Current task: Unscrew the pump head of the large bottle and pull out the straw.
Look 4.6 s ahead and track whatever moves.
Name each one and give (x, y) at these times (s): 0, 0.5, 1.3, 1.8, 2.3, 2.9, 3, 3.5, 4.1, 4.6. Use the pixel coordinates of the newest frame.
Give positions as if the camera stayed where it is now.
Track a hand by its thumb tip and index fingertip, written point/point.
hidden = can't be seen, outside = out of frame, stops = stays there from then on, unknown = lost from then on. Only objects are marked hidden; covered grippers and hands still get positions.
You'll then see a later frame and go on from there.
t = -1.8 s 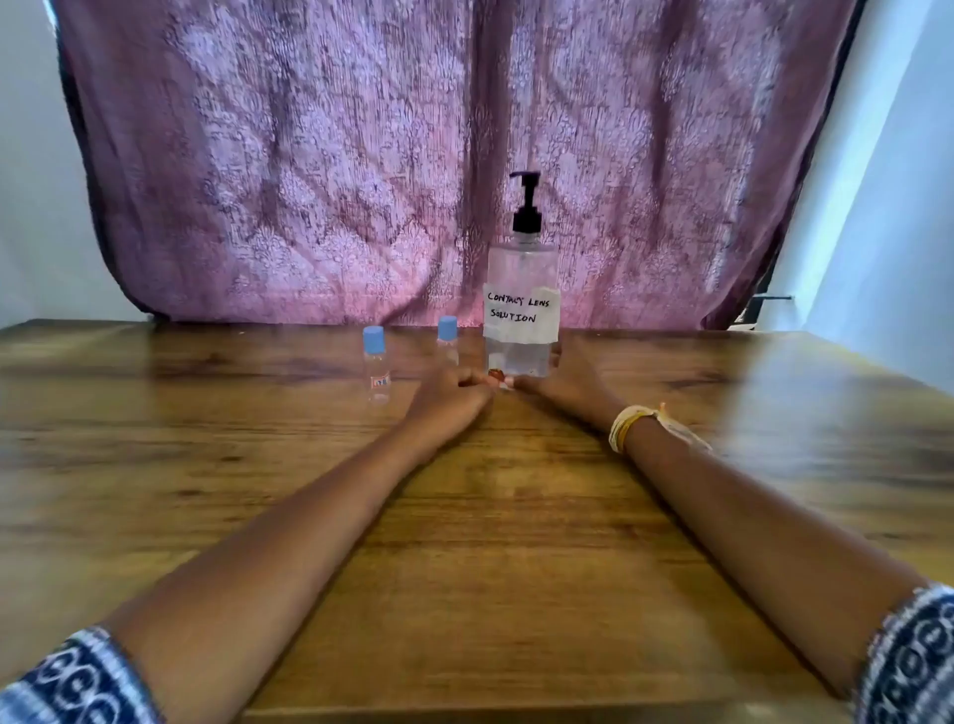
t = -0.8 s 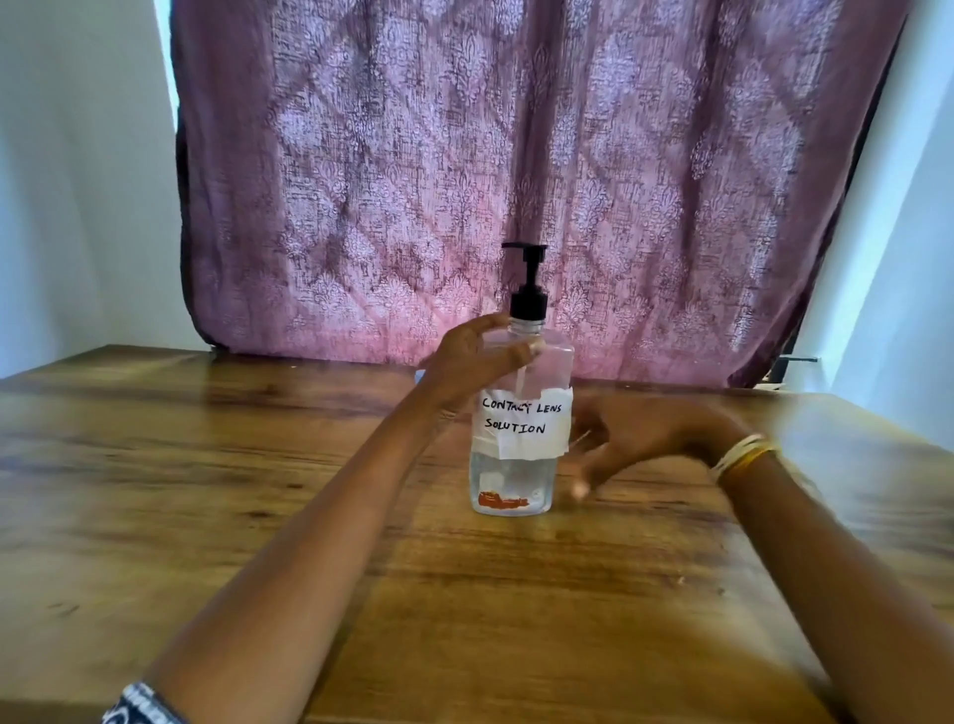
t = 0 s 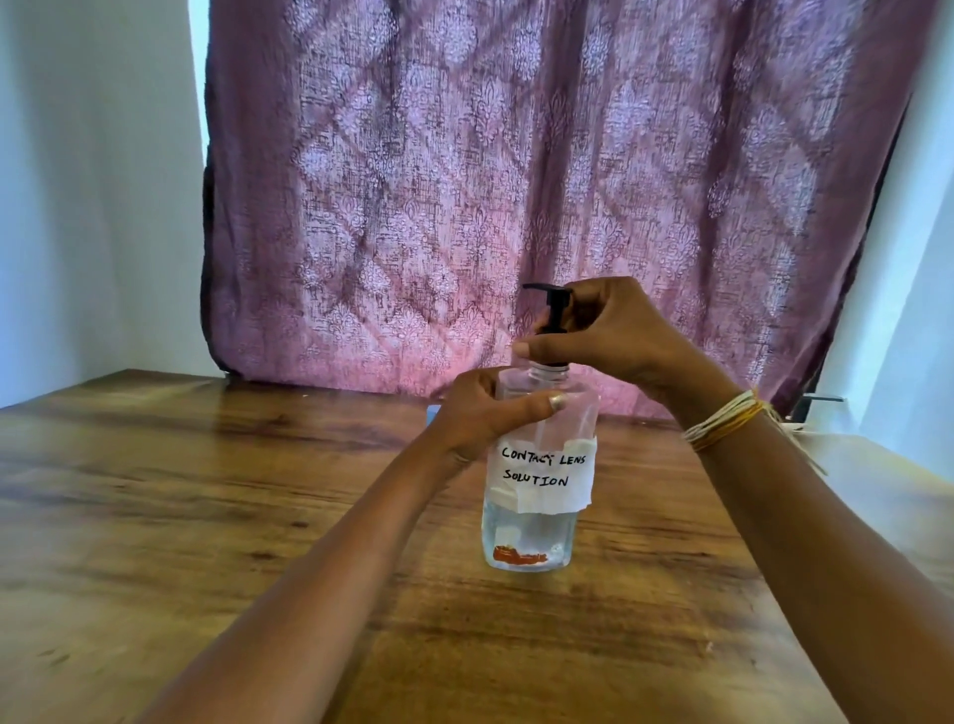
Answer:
large clear labeled bottle: (538, 469) (552, 478) (560, 479) stops
black pump head with straw: (553, 337) (567, 339) (579, 344) stops
left hand: (561, 402)/(563, 384) (578, 404)/(581, 391) (583, 411)/(588, 394) (583, 412)/(588, 399) (582, 410)/(584, 397) (576, 409)/(576, 396) (584, 412)/(576, 396) (579, 411)/(585, 395) (587, 414)/(589, 394) (589, 411)/(596, 390)
right hand: (516, 351)/(537, 340) (518, 337)/(574, 347) (557, 372)/(564, 349) (553, 366)/(560, 324) (554, 361)/(559, 317) (554, 351)/(567, 318) (555, 351)/(568, 318) (557, 349)/(571, 313) (578, 340)/(577, 309) (584, 334)/(576, 313)

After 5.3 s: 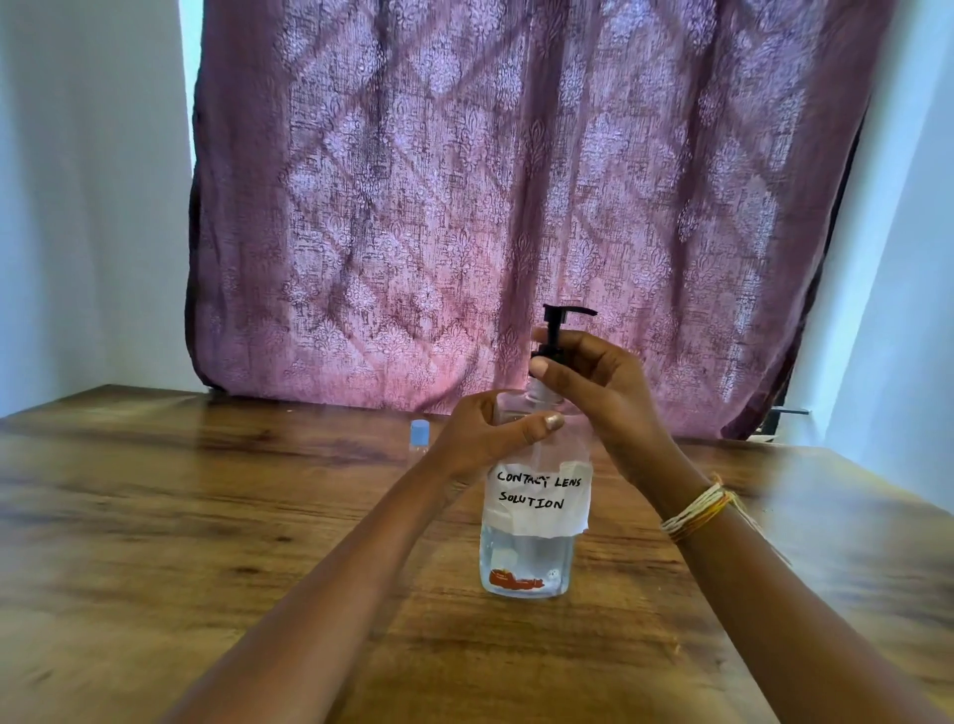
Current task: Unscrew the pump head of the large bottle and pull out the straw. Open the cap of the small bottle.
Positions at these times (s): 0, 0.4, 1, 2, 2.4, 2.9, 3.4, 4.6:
large clear labeled bottle: (535, 491) (537, 496) (538, 498) (555, 493) (555, 493) (536, 490) (596, 489) (664, 471)
black pump head with straw: (549, 355) (556, 298) (725, 121) (705, 529) (692, 529) (707, 530) stops
left hand: (555, 423)/(561, 410) (560, 421)/(561, 414) (564, 409)/(533, 348) (603, 503)/(578, 423) (580, 515)/(555, 429) (544, 502)/(497, 440) (603, 512)/(565, 451) (435, 501)/(440, 501)
right hand: (538, 366)/(533, 341) (549, 301)/(544, 291) (713, 112)/(716, 110) (677, 506)/(698, 520) (669, 494)/(699, 526) (573, 564)/(573, 503) (593, 564)/(610, 503) (472, 542)/(482, 514)

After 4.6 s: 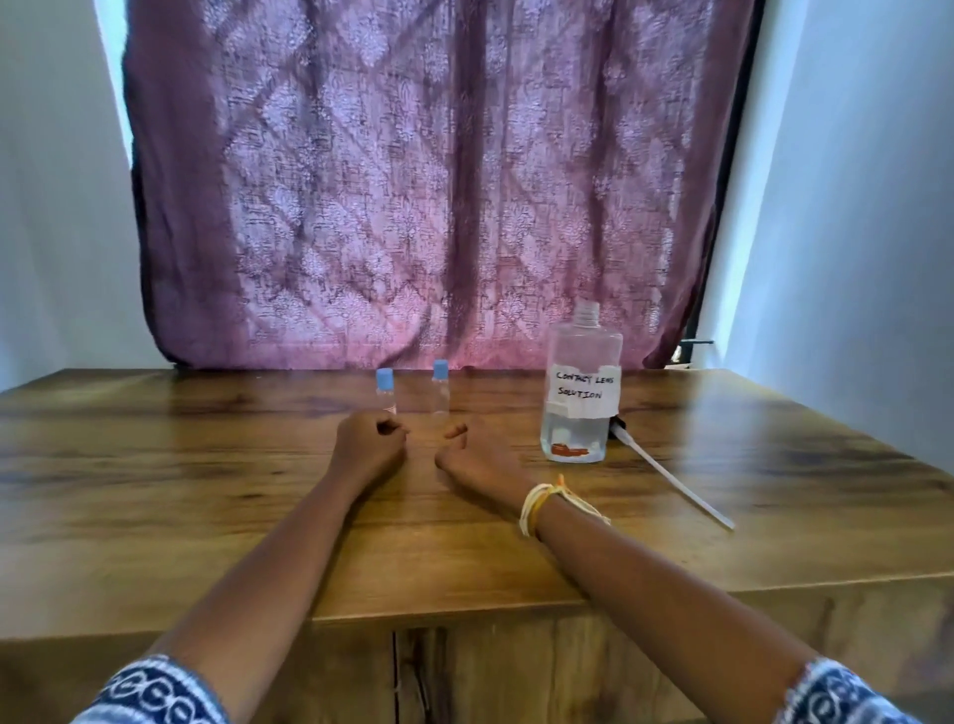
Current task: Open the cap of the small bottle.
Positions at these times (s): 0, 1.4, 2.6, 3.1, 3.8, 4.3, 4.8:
small clear bottle: (440, 396) (431, 449) stops
small blue cap: (440, 369) (430, 411) (432, 412) (433, 413) (434, 409) (434, 408) (438, 397)
left hand: (407, 432)/(411, 432) (445, 447)/(438, 440) (449, 454)/(443, 444) (450, 454)/(447, 440) (447, 456)/(445, 442) stops
right hand: (441, 458)/(447, 437) (447, 404)/(439, 402) (430, 424)/(425, 384) (435, 421)/(421, 387) (428, 424)/(422, 390) (431, 421)/(421, 394) (436, 409)/(434, 383)

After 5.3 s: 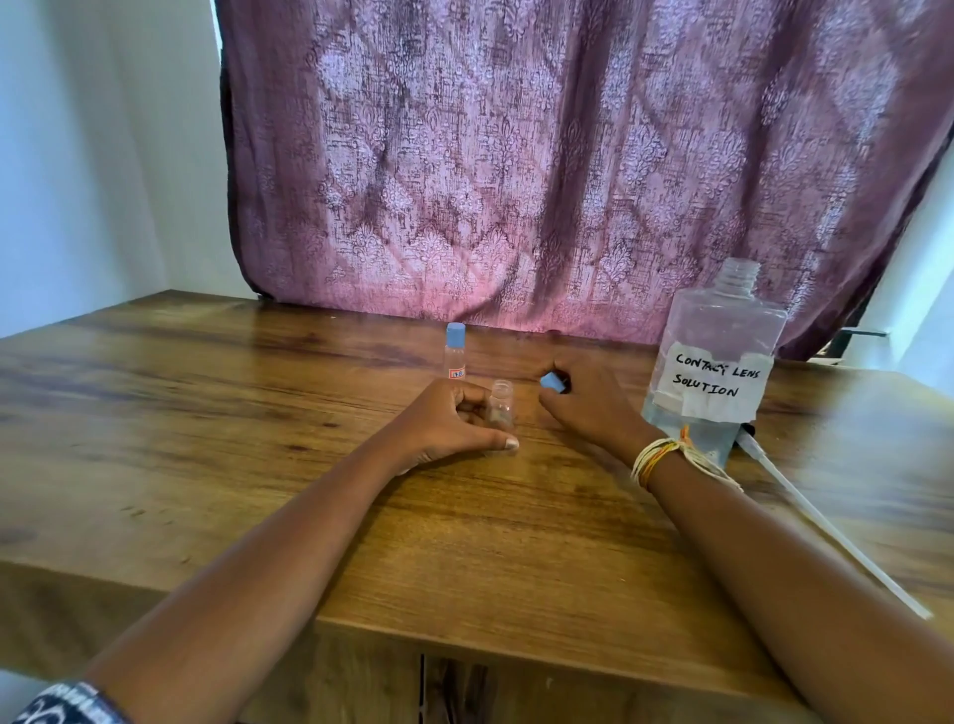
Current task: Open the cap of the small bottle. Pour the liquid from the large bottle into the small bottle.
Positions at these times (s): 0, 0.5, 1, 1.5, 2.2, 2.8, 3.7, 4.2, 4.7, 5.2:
large clear labeled bottle: (713, 372) (713, 372) (713, 372) (701, 376) (662, 365) (622, 353) (629, 373) stops
small clear bottle: (499, 411) (500, 410) (502, 409) (559, 420) (545, 424) (546, 436) stops
small blue cap: (553, 382) (538, 403) (540, 405) hidden hidden hidden hidden hidden hidden hidden
left hand: (519, 448)/(512, 422) (520, 445)/(519, 413) (513, 431)/(509, 401) (568, 449)/(569, 423) (576, 444)/(564, 429) (565, 426)/(569, 409) (559, 416)/(564, 407) (559, 414)/(568, 406) stops
right hand: (543, 393)/(542, 384) (547, 411)/(532, 378) (569, 439)/(574, 396) (708, 343)/(764, 308) (645, 336)/(681, 305) (588, 386)/(615, 318) (594, 404)/(592, 340) (585, 391)/(589, 338) stops

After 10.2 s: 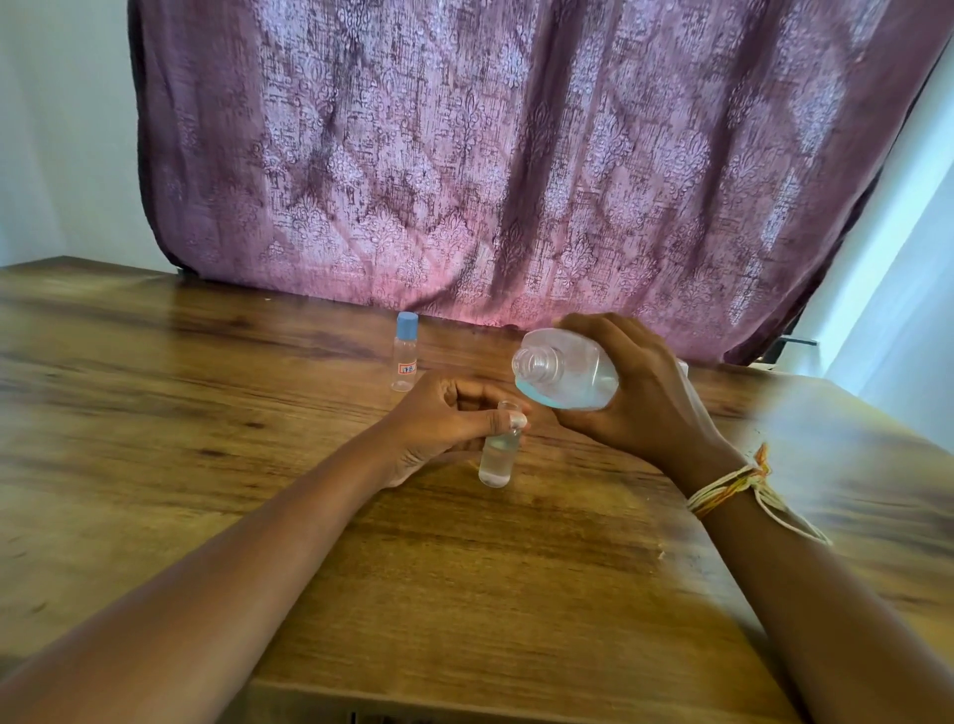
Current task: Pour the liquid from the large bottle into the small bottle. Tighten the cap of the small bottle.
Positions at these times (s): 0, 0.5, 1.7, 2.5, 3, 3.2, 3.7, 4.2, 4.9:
large clear labeled bottle: (584, 372) (629, 361) (628, 355) (638, 340) stops
small blue cap: hidden hidden hidden (493, 399) (547, 375) (534, 381) (511, 397) stops
left hand: (519, 425)/(527, 412) (529, 424)/(530, 411) (523, 446)/(529, 419) (507, 470)/(510, 439) (507, 448)/(512, 429) (509, 448)/(519, 430) stops
right hand: (549, 404)/(557, 331) (588, 350)/(643, 290) (607, 423)/(613, 347) (498, 411)/(474, 374) (540, 392)/(530, 363) (531, 404)/(540, 376) (494, 414)/(504, 385) (518, 409)/(502, 363) (508, 413)/(510, 357)

